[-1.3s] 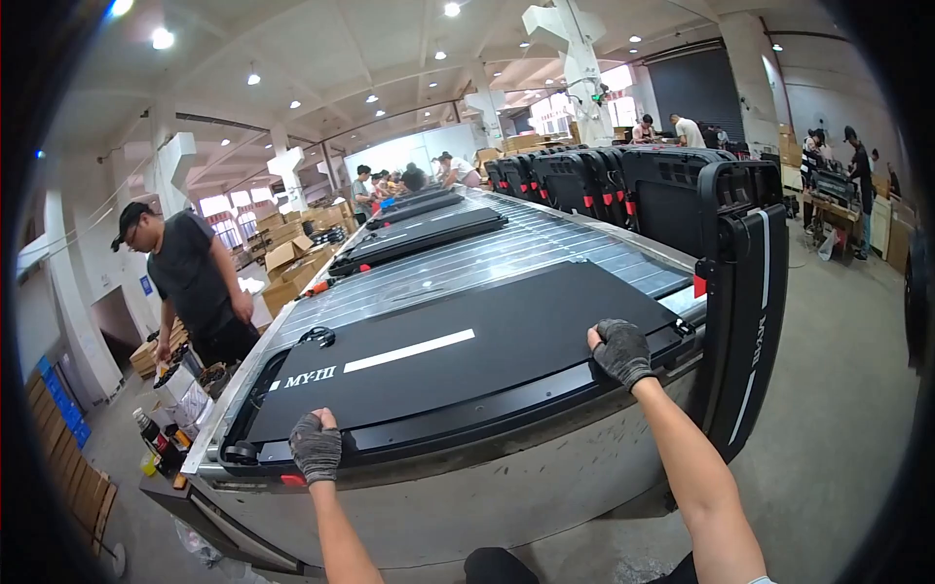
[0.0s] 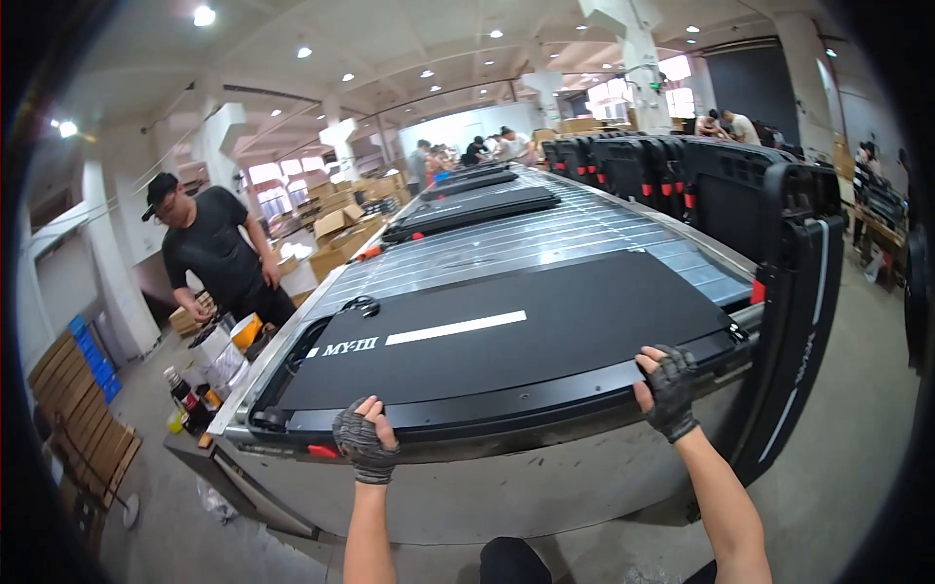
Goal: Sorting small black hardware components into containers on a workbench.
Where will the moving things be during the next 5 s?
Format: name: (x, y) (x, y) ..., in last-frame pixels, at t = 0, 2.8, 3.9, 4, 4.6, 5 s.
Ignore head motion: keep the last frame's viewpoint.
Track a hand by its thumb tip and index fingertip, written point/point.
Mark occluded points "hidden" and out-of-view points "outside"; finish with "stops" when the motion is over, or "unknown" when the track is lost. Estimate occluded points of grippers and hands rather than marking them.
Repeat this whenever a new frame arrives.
black MY-III folding treadmill: (489, 350) (418, 375) (456, 355) (459, 355) (453, 358) (448, 352)
left hand: (378, 416)/(378, 406) (381, 411)/(379, 405) (236, 415)/(225, 403) (237, 415)/(225, 403) (308, 400)/(299, 383) (404, 432)/(378, 406)

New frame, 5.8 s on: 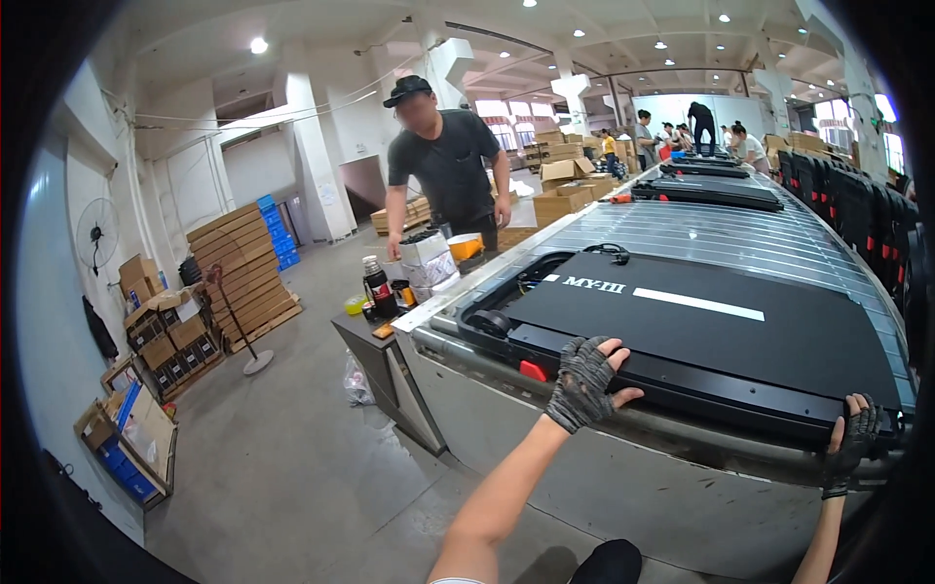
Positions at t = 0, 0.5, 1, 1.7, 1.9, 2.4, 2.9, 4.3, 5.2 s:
black MY-III folding treadmill: (690, 336) (694, 331) (717, 334) (714, 332) (730, 332) (731, 314) (709, 310) (691, 301) (691, 301)
left hand: (639, 389)/(627, 351) (596, 339)/(585, 321) (519, 299)/(504, 283) (651, 394)/(651, 350) (643, 390)/(647, 349) (653, 361)/(654, 327) (677, 353)/(675, 322) (651, 474)/(645, 430) (758, 541)/(758, 497)
right hand: (847, 419)/(856, 397) (846, 415)/(853, 397) (838, 410)/(847, 388) (809, 438)/(841, 393) (807, 431)/(838, 384) (809, 403)/(828, 373) (835, 397)/(845, 365) unknown

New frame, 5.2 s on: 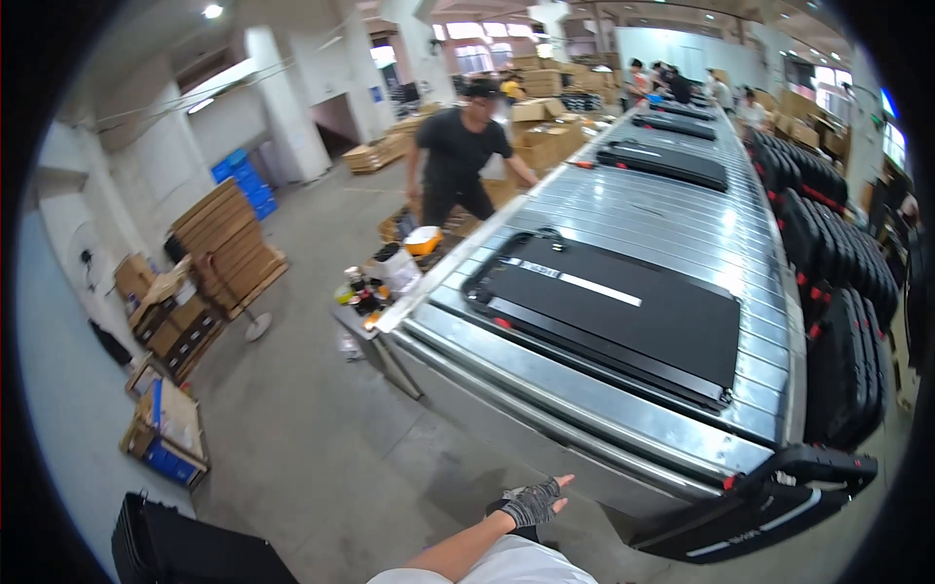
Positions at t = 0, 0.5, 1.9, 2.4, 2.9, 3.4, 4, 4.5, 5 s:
open white box of black bolts: (392, 260) (392, 260) (392, 260) (389, 263) (378, 259) (365, 272) (377, 305) (377, 310) (368, 299)
left hand: (561, 502)/(567, 477) (439, 465)/(434, 447) (367, 284)/(375, 291) (378, 279)/(397, 287) (374, 272)/(389, 265) (366, 297)/(382, 296) (375, 325)/(390, 333) (380, 335)/(391, 345) (396, 297)/(393, 298)
right hand: (792, 508)/(785, 513) (564, 515)/(564, 518) (410, 262)/(418, 268) (404, 245)/(405, 260) (402, 254)/(401, 268) (388, 269)/(389, 281) (405, 308)/(403, 317) (405, 308)/(408, 320) (409, 265)/(418, 269)

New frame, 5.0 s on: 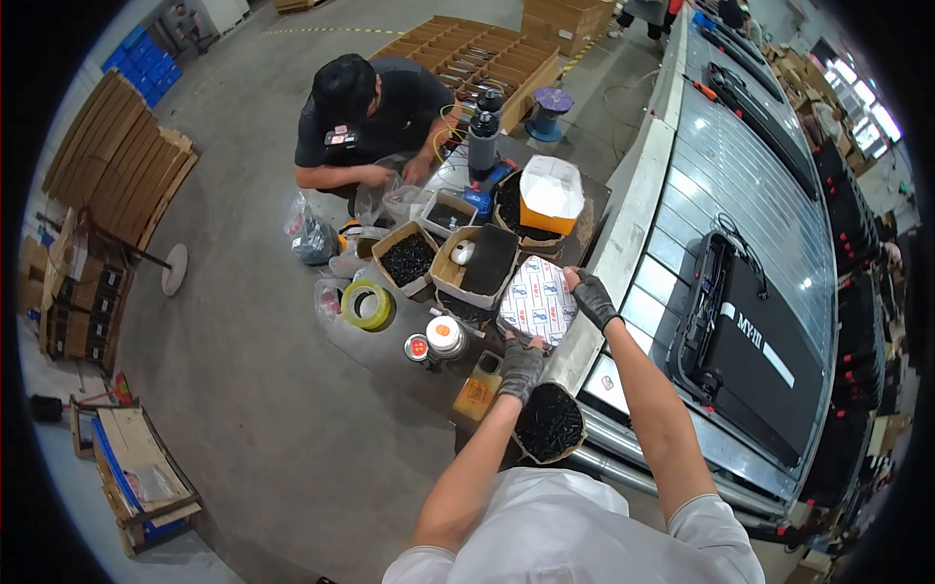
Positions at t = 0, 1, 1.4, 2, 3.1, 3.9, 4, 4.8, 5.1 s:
white box lid with red and blue print: (538, 301) (661, 371) (646, 383) (589, 323) (546, 293) (546, 305) (557, 316) (608, 339) (605, 344)
left hand: (534, 339)/(511, 324) (639, 430)/(620, 378) (626, 436)/(597, 380) (581, 359)/(548, 334) (521, 313)/(523, 316) (532, 317)/(523, 322) (543, 328)/(530, 330) (594, 365)/(585, 361) (524, 346)/(519, 340)
right hand: (563, 272)/(565, 270) (714, 362)/(691, 348) (698, 374)/(678, 362) (640, 297)/(623, 291) (563, 258)/(563, 262) (554, 272)/(556, 281) (567, 284)/(567, 291) (616, 315)/(614, 302) (555, 288)/(560, 275)

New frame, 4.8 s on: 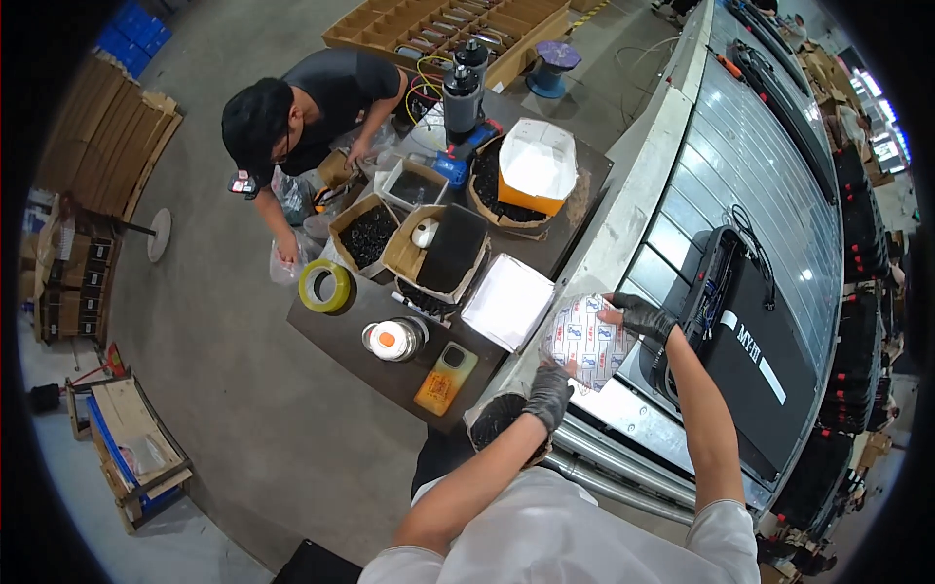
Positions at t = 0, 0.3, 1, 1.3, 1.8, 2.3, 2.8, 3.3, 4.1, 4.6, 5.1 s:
plain white box lid: (508, 302) (513, 303) (517, 297) (518, 295) (564, 268) (578, 271) (520, 301) (516, 297) (518, 311) stops
left hand: (571, 364)/(561, 356) (495, 331)/(491, 324) (526, 327)/(492, 324) (527, 326)/(496, 323) (599, 342)/(541, 297) (612, 362)/(559, 312) (523, 343)/(493, 328) (516, 324)/(485, 318) (508, 336)/(470, 319) (499, 334)/(472, 313) (499, 336)/(479, 314)
right hand: (600, 314)/(601, 294) (531, 275)/(540, 255) (540, 266)/(540, 257) (541, 260)/(544, 258) (599, 219)/(599, 213) (625, 225)/(625, 219) (552, 266)/(553, 260) (546, 263)/(548, 251) (510, 256)/(516, 249) (498, 262)/(503, 257) (497, 267)/(501, 262)

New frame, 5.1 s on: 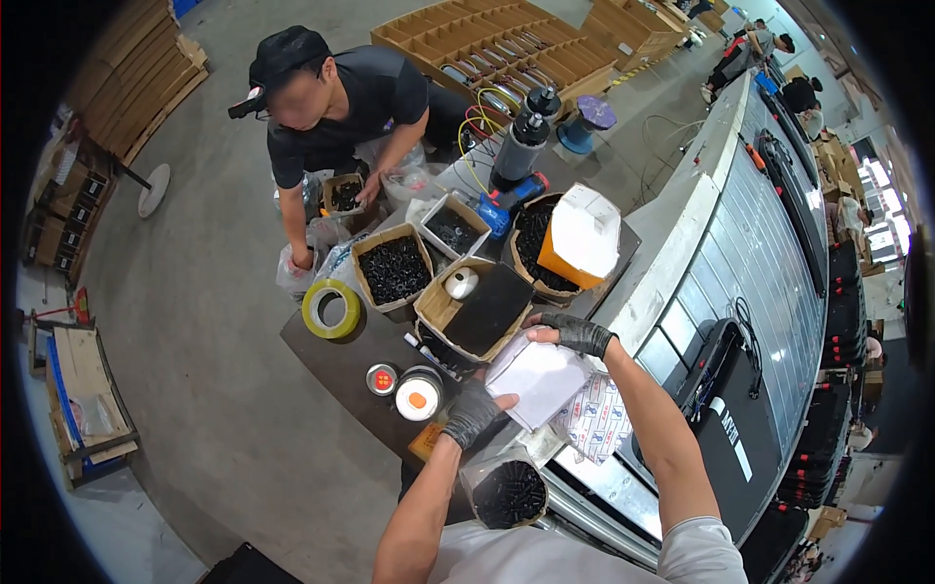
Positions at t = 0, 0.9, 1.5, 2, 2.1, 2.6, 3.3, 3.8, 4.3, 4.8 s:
plain white box lid: (535, 380) (537, 384) (527, 376) (516, 379) (524, 372) (509, 371) (507, 363) (522, 360) (533, 363) (514, 364)
left hand: (513, 398)/(491, 369) (518, 389)/(497, 371) (507, 383)/(490, 372) (508, 399)/(489, 391) (508, 391)/(495, 381) (492, 385)/(480, 380) (508, 381)/(490, 371) (523, 384)/(494, 379) (529, 386)/(489, 377) (493, 370)/(475, 369)
right hand: (531, 333)/(527, 324) (527, 348)/(521, 330) (531, 351)/(529, 321) (557, 380)/(547, 346) (561, 366)/(552, 346) (557, 358)/(545, 344) (543, 351)/(530, 326) (558, 354)/(554, 344) (559, 366)/(555, 342) (534, 331)/(537, 324)

